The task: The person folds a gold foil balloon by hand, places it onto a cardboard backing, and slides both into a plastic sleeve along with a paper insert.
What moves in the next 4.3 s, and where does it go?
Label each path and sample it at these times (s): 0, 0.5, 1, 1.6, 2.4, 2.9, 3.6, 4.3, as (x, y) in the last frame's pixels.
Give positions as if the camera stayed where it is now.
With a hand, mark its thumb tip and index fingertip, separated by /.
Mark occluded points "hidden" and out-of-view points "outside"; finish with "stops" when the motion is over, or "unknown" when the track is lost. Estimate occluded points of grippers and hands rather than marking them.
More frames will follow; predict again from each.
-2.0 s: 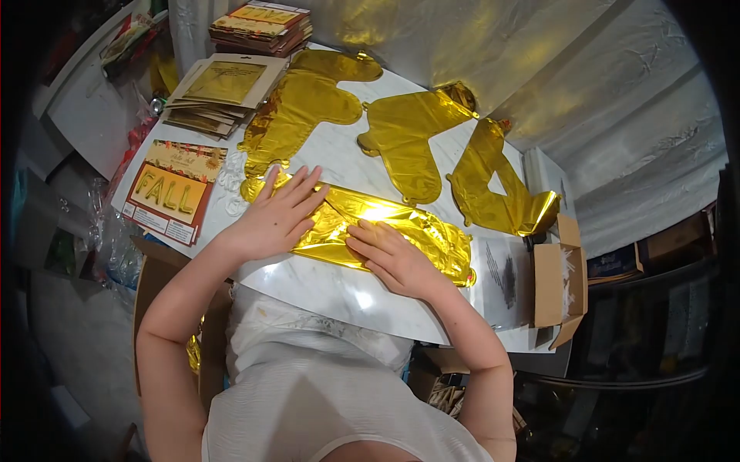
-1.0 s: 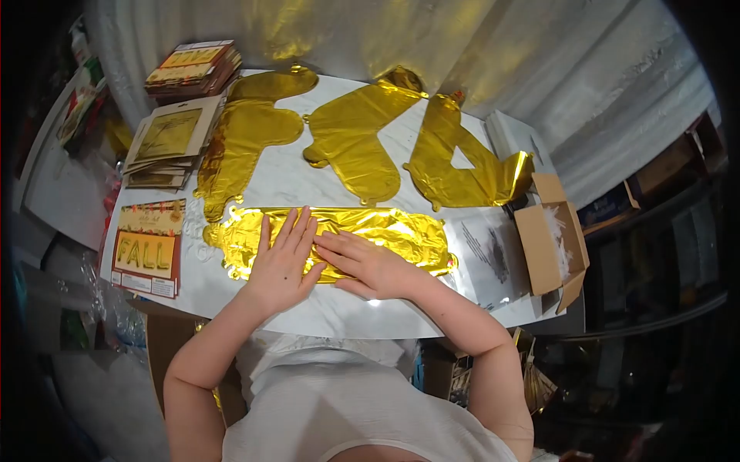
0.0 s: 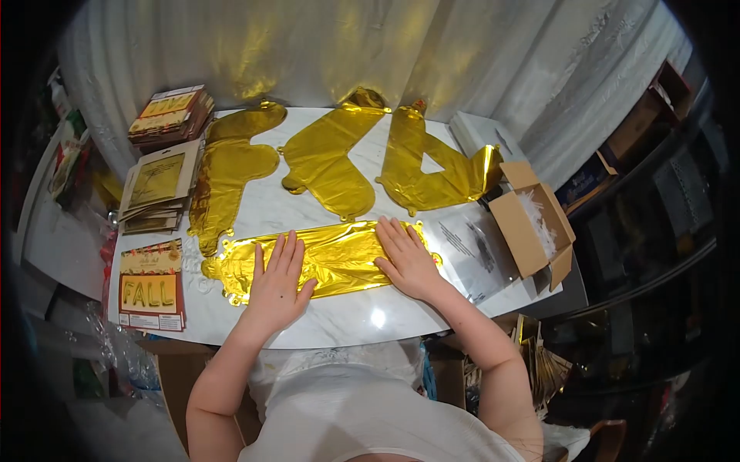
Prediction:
folded gold foil balloon: (327, 259) (307, 263) (299, 263) (302, 263) (302, 263) (302, 263) (350, 252) (362, 257)
FALL paper insert card: (151, 285) (151, 285) (151, 285) (151, 285) (151, 291) (135, 309) (296, 269) (310, 264)
left hand: (311, 283)/(297, 241) (213, 304)/(196, 265) (199, 341)/(196, 306) unknown
right hand: (377, 261)/(379, 224) (378, 261)/(378, 224) (346, 269)/(332, 234) (268, 273)/(251, 243) unknown

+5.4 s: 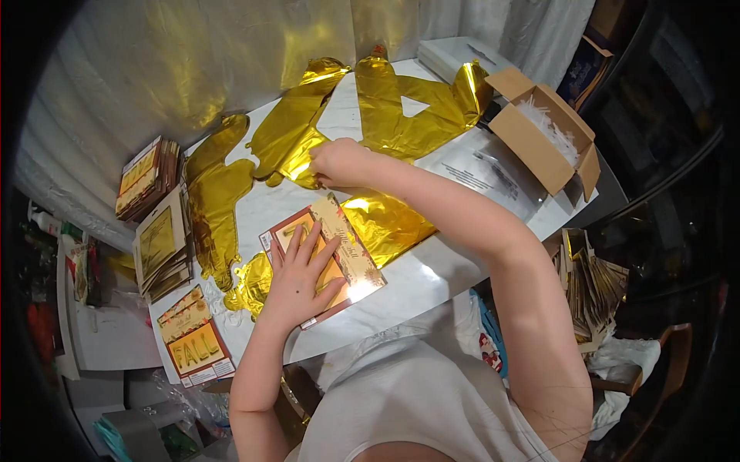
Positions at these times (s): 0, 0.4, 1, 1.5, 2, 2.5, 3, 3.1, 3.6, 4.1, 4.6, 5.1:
folded gold foil balloon: (370, 228) (369, 228) (374, 230) (371, 226) (370, 227) (308, 267) (297, 266) (297, 266) (376, 218) (376, 217) (321, 240) (298, 261)
FALL paper insert card: (321, 259) (321, 258) hidden hidden (317, 263) (331, 297) (320, 308) (321, 307) (316, 265) (314, 266) (311, 267) (326, 300)
right hand: (321, 181)/(322, 174) (326, 177)/(322, 173) (366, 208)/(367, 189) (363, 207)/(366, 196) (381, 210)/(386, 202) (266, 229)/(288, 239) (343, 292)/(332, 229) (343, 285)/(332, 229) (386, 228)/(380, 216) (395, 222)/(389, 209) (319, 275)/(312, 249) (339, 239)/(329, 201)

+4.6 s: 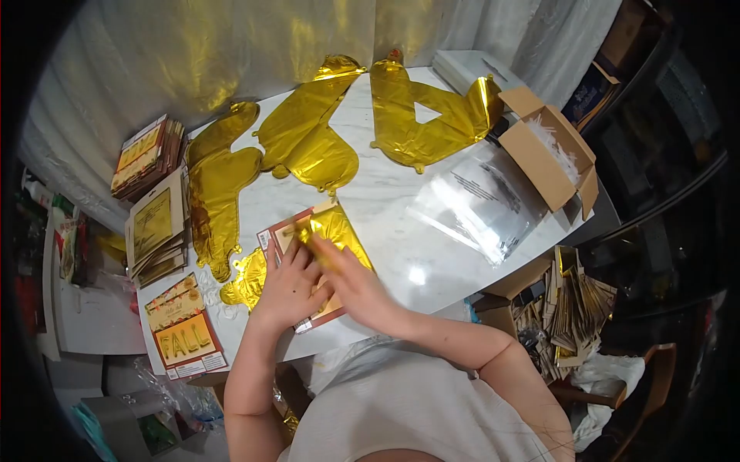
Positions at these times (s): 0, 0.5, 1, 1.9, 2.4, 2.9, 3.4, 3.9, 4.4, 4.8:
folded gold foil balloon: (330, 237) (304, 256) (293, 261) (288, 270) (267, 273) (261, 280) (247, 285) (260, 288) stops
FALL paper insert card: (314, 263) (327, 299) (330, 301) (309, 361) (337, 248) (340, 243) (324, 250) (323, 251) stops
left hand: (331, 286)/(329, 250) (334, 284)/(332, 265) (336, 286)/(333, 262) (299, 413)/(297, 383) (324, 307)/(325, 268) (343, 321)/(305, 269) (316, 314)/(276, 275) (245, 318)/(240, 322) (253, 306)/(249, 315) (254, 290)/(226, 287)
right hand: (325, 272)/(319, 245) (349, 237)/(341, 197) (334, 254)/(325, 213) (328, 270)/(323, 216) (359, 213)/(328, 214) (369, 207)/(367, 168) (338, 253)/(314, 235) unknown

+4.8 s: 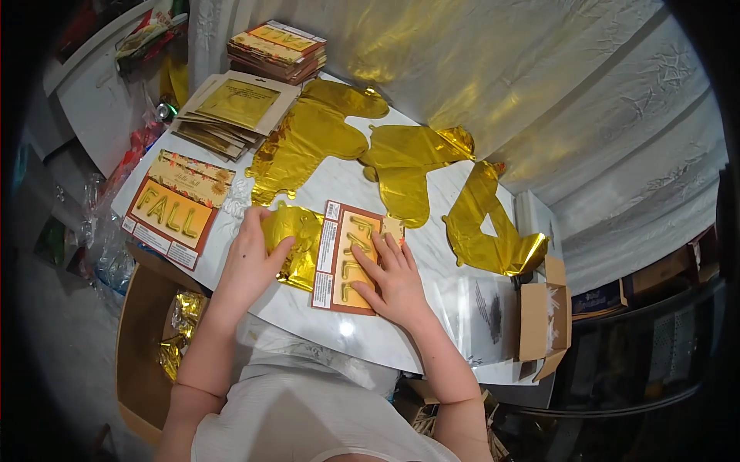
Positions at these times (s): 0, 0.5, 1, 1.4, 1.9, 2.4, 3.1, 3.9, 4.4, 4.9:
folded gold foil balloon: (295, 243) (306, 237) (298, 242) (301, 239) (338, 232) (294, 239) (351, 250) (347, 252) (349, 254) (354, 256)
FALL paper insert card: (357, 260) (357, 260) (357, 261) (358, 262) (360, 263) (354, 260) (359, 276) (356, 285) (353, 288) (355, 314)
left hand: (287, 239)/(266, 215) (320, 265)/(286, 193) (287, 246)/(249, 177) (291, 251)/(259, 180) (356, 261)/(366, 201) (289, 256)/(292, 217) (353, 283)/(337, 234) (339, 278)/(338, 223) (340, 286)/(342, 225) (341, 286)/(355, 241)

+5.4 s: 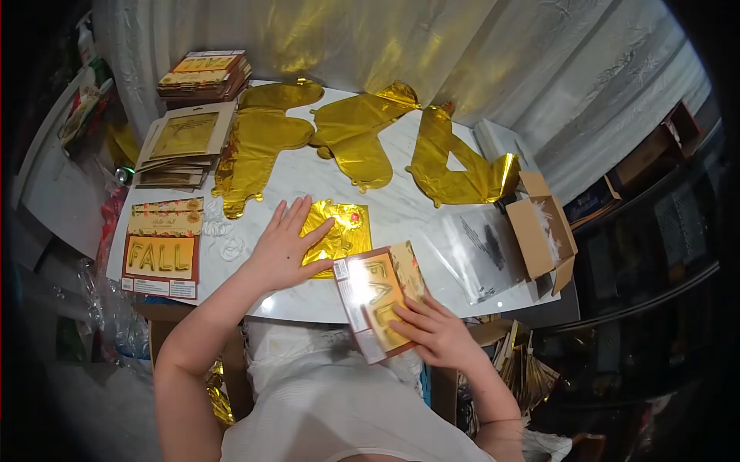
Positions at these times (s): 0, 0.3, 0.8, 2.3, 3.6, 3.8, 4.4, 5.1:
folded gold foil balloon: (335, 237) (335, 237) (335, 238) (306, 242) (266, 239) stops
FALL paper insert card: (384, 300) (436, 254) (426, 244) (424, 247) (328, 246) (335, 246) (336, 245) (343, 245)
right hand: (415, 344)/(391, 322) (456, 298)/(448, 270) (364, 279)/(358, 264) (409, 326)/(425, 282) (332, 292)/(321, 254) (337, 283)/(323, 247) (339, 280)/(327, 248) unknown

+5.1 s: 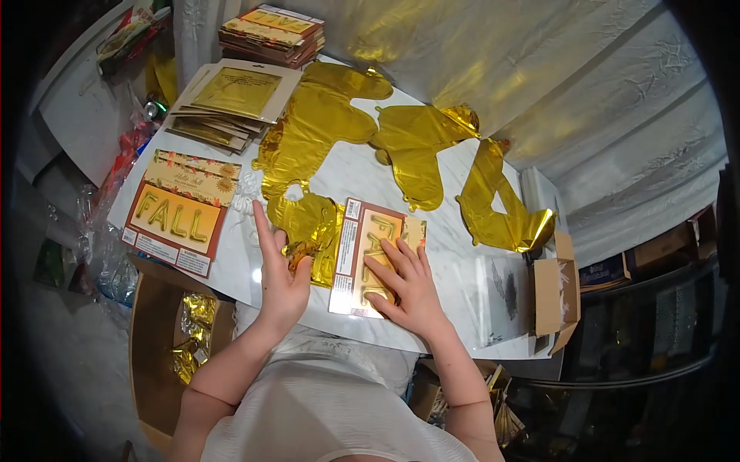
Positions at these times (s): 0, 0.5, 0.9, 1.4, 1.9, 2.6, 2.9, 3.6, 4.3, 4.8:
folded gold foil balloon: (310, 234) (368, 241) (312, 235) (349, 243) (371, 249) (374, 251) (375, 254) (378, 258) (365, 253) (357, 317)
FALL paper insert card: (380, 261) (385, 262) (379, 262) (379, 268) (379, 273) (381, 274) (380, 297) (499, 310) (474, 295) (474, 295)
left hand: (304, 261)/(256, 200) (384, 276)/(395, 218) (299, 249)/(314, 219) (315, 248)/(338, 227) (348, 265)/(350, 223) (356, 285)/(368, 230) (353, 286)/(370, 232) (353, 285)/(376, 249) (356, 284)/(379, 248) (346, 359)/(369, 309)

